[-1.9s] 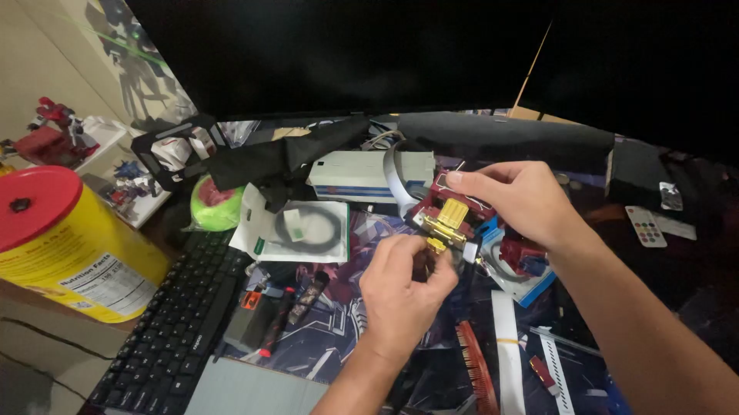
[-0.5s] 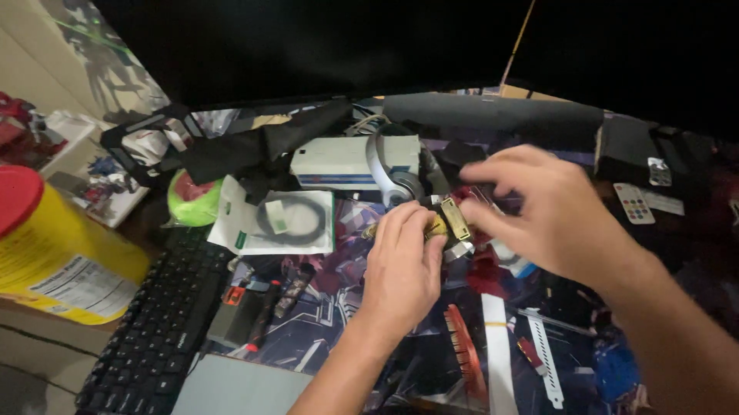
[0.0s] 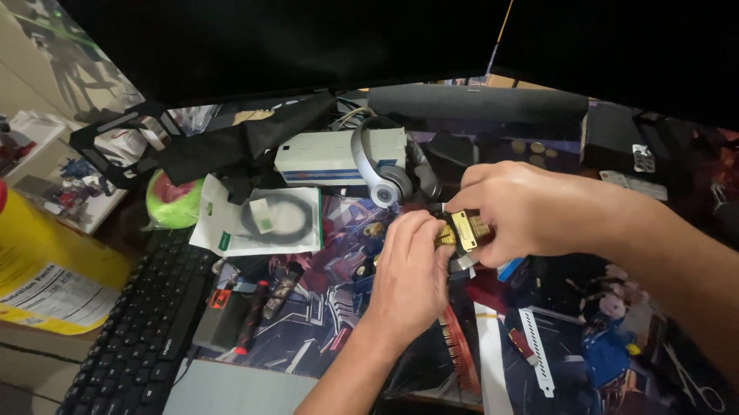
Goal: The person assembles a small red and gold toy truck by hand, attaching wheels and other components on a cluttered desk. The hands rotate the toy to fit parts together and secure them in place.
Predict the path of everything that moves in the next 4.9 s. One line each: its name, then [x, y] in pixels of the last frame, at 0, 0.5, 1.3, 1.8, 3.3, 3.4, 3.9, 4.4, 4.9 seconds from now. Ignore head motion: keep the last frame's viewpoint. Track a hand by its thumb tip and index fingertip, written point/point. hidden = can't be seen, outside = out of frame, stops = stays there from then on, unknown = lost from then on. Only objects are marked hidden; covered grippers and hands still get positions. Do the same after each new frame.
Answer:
red and gold toy truck robot: [464, 229] [463, 232] [437, 213] [419, 195] [426, 191] [427, 190] [431, 192] [440, 190] [434, 192]
left hand: [449, 251]/[440, 222] [448, 251]/[437, 223] [420, 236]/[400, 214] [405, 229]/[384, 218] [439, 243]/[376, 227] [446, 239]/[375, 216] [448, 241]/[401, 216] [455, 241]/[408, 207] [450, 236]/[401, 205]
right hand: [473, 263]/[447, 215] [479, 249]/[451, 212] [523, 232]/[540, 249] [426, 269]/[439, 221] [457, 230]/[460, 187] [461, 228]/[463, 187] [472, 222]/[462, 185] [485, 212]/[468, 188] [480, 246]/[477, 205]

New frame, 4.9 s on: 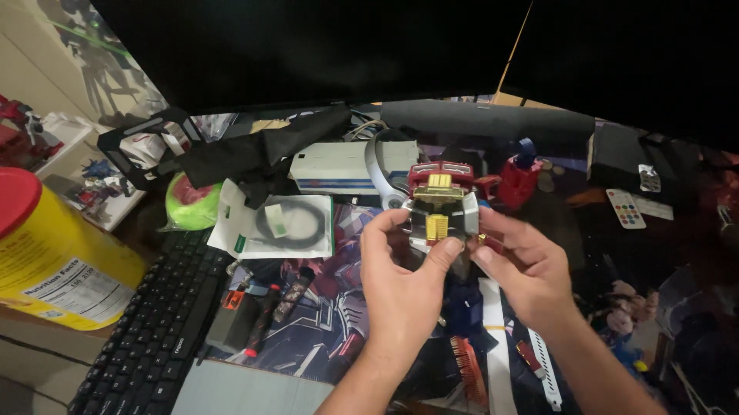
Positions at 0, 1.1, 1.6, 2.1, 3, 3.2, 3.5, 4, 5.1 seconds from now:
red and gold toy truck robot: [440, 201] [439, 206] [443, 202] [438, 199] [452, 215] [450, 216] [454, 218] [451, 215] [453, 212]
left hand: [455, 244]/[408, 212] [449, 249]/[406, 218] [455, 248]/[411, 220] [454, 242]/[410, 220] [464, 266]/[414, 236] [464, 267]/[402, 232] [465, 270]/[398, 230] [463, 268]/[402, 231] [467, 262]/[412, 217]
right hand: [484, 255]/[482, 214] [479, 281]/[477, 238] [493, 238]/[479, 228] [497, 216]/[475, 220] [499, 208]/[465, 214] [491, 206]/[452, 209] [496, 219]/[470, 214] [498, 245]/[483, 213] [495, 235]/[485, 212]

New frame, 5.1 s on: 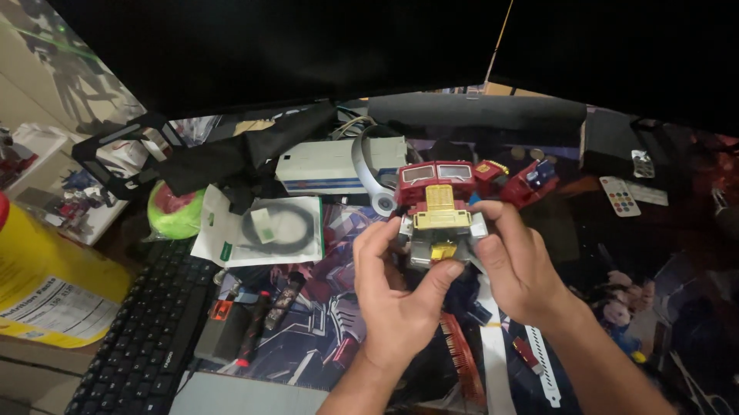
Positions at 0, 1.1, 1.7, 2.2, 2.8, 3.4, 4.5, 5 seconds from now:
red and gold toy truck robot: [440, 213] [472, 230] [472, 232] [473, 232] [471, 233] [452, 231] [421, 234] [405, 236]
left hand: [455, 266]/[397, 221] [454, 273]/[436, 245] [445, 282]/[437, 246] [452, 283]/[438, 266] [421, 273]/[439, 246] [456, 283]/[436, 230] [428, 272]/[411, 234] [410, 277]/[390, 242]
right hand: [484, 236]/[473, 212] [486, 266]/[487, 231] [484, 270]/[489, 235] [486, 267]/[489, 231] [490, 266]/[487, 231] [486, 278]/[480, 230] [453, 276]/[454, 227] [458, 254]/[437, 225]

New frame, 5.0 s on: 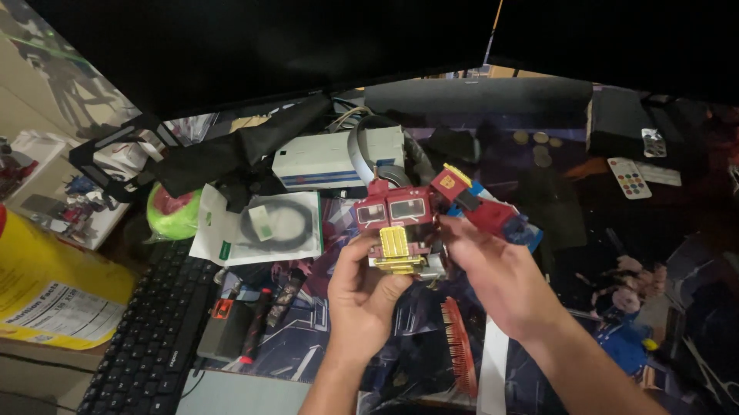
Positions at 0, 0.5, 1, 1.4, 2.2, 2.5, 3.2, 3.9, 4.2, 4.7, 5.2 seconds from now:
red and gold toy truck robot: [401, 233] [404, 233] [399, 223] [404, 216] [417, 225] [419, 225] [418, 226] [434, 214] [441, 211] [446, 210] [456, 218]
left hand: [407, 276]/[386, 239] [406, 277]/[385, 236] [399, 264]/[380, 225] [405, 258]/[383, 220] [420, 266]/[400, 224] [422, 265]/[402, 223] [423, 266]/[403, 228] [459, 272]/[404, 194] [466, 275]/[410, 190] [462, 272]/[410, 191] [479, 282]/[421, 198]
right hand: [457, 250]/[435, 220] [455, 232]/[446, 222] [447, 261]/[434, 212] [438, 261]/[446, 236] [457, 277]/[473, 206] [456, 271]/[460, 225] [453, 264]/[450, 224] [478, 238]/[461, 209] [481, 234]/[462, 209] [482, 232]/[462, 209] [494, 230]/[489, 227]

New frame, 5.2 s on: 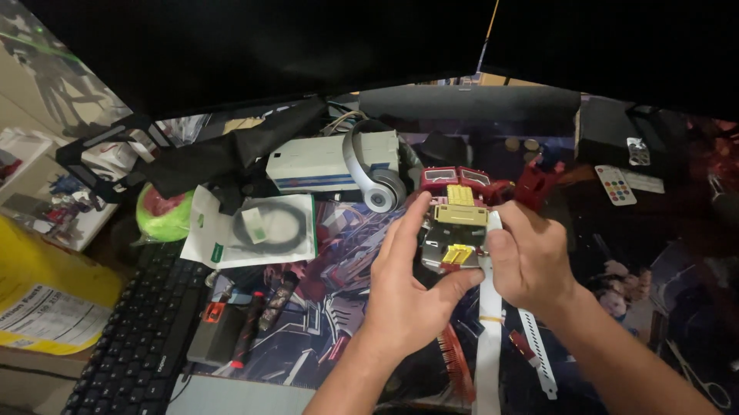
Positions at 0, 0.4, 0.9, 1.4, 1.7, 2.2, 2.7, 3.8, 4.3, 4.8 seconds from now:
red and gold toy truck robot: [458, 214] [467, 213] [470, 206] [468, 208] [469, 209] [472, 206] [466, 209] [462, 215] [460, 215] [455, 215]
left hand: [480, 276]/[426, 193] [491, 276]/[433, 196] [486, 270]/[435, 195] [491, 275]/[434, 193] [491, 277]/[433, 196] [496, 277]/[437, 194] [491, 274]/[434, 198] [472, 267]/[429, 195] [437, 231]/[430, 201] [433, 233]/[428, 205]
right hand: [494, 226]/[488, 224] [500, 221]/[501, 234] [507, 214]/[504, 232] [505, 222]/[507, 220] [510, 223]/[494, 221] [517, 220]/[503, 231] [505, 220]/[492, 225] [489, 260]/[497, 220] [484, 262]/[491, 219] [488, 257]/[485, 223]

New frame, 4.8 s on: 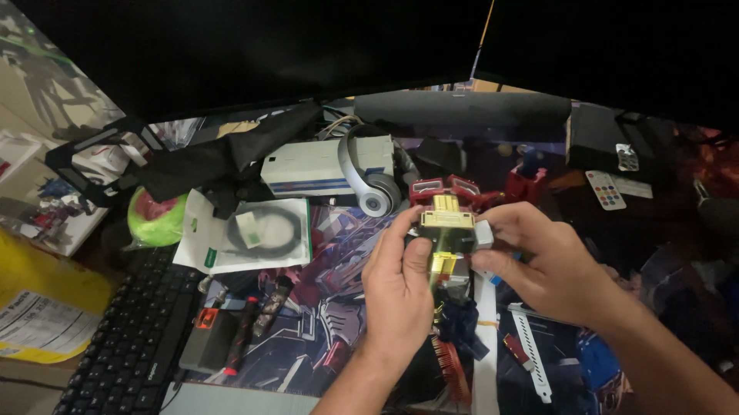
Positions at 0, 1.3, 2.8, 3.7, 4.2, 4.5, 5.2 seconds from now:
red and gold toy truck robot: [447, 219] [429, 217] [441, 219] [437, 226] [446, 222] [386, 233] [436, 222]
left hand: [424, 237]/[419, 209] [406, 232]/[407, 209] [406, 246]/[404, 209] [405, 251]/[401, 220] [421, 259]/[410, 213] [397, 264]/[373, 221] [394, 223]/[403, 201]
right hand: [480, 261]/[477, 226] [461, 259]/[469, 225] [463, 253]/[463, 216] [449, 256]/[461, 220] [469, 262]/[470, 215] [440, 291]/[448, 261] [439, 272]/[459, 170]

